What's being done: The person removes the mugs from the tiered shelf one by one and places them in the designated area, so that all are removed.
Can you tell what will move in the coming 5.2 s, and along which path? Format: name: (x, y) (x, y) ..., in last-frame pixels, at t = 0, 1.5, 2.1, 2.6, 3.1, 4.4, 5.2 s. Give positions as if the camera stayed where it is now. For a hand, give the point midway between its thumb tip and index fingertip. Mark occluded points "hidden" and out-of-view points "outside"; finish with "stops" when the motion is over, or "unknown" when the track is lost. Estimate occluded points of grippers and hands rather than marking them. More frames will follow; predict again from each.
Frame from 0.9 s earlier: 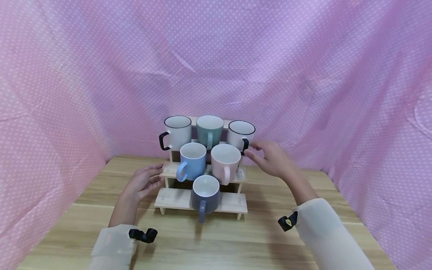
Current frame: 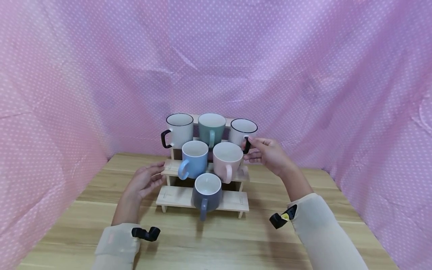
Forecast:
white mug with black rim and handle: (243, 133) (270, 138) (295, 151) (296, 162) (303, 167) (310, 169) (309, 169)
right hand: (243, 143) (278, 146) (299, 160) (300, 169) (307, 173) (317, 177) (285, 139)

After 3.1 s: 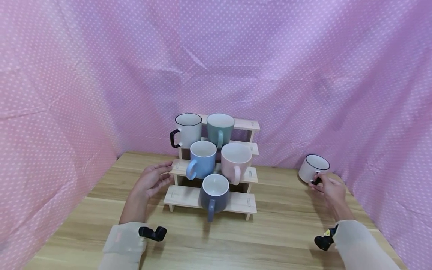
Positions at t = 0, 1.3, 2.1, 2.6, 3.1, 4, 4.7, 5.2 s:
right hand: (318, 175) (329, 180) (295, 141) (259, 136) (230, 138) (216, 138) (214, 133) (215, 132)

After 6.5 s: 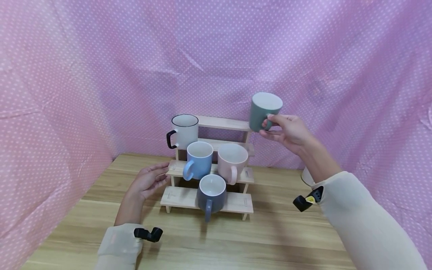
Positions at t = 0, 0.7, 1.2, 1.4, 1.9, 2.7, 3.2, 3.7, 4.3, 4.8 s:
green mug: (265, 112) (299, 131) (303, 150) (300, 158) (297, 166) stops
right hand: (266, 120) (299, 138) (302, 158) (300, 166) (297, 172) (297, 175) (299, 176) (301, 176) (301, 177) (304, 168)

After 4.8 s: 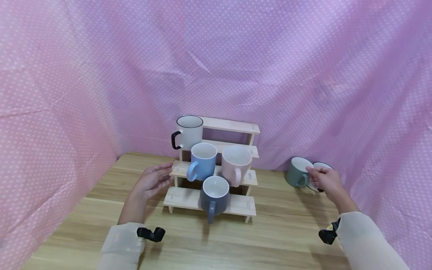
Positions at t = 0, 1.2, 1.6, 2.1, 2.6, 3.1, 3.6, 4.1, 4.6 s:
right hand: (308, 171) (241, 128) (213, 129) (185, 133) (170, 138) (168, 139) (164, 138) (166, 135) (164, 138)

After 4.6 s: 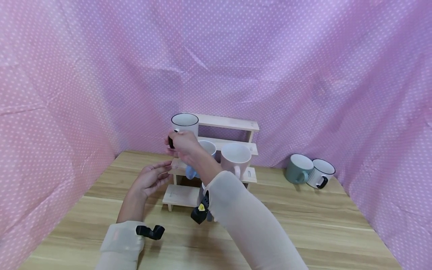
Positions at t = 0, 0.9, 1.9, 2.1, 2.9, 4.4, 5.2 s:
white mug with black rim and handle: (185, 127) (181, 124) (220, 105) (234, 103) (280, 117) (278, 161) (276, 163)
right hand: (163, 137) (166, 132) (213, 114) (232, 113) (286, 125) (280, 170) (277, 171)

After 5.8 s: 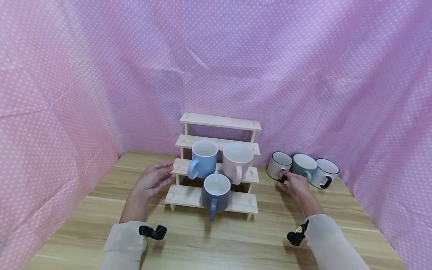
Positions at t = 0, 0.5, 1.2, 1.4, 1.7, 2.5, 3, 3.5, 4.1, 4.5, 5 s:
right hand: (282, 174) (281, 175) (286, 165) (282, 165) (274, 164) (250, 175) (238, 181) (236, 182) (242, 180) (250, 176) (262, 170)

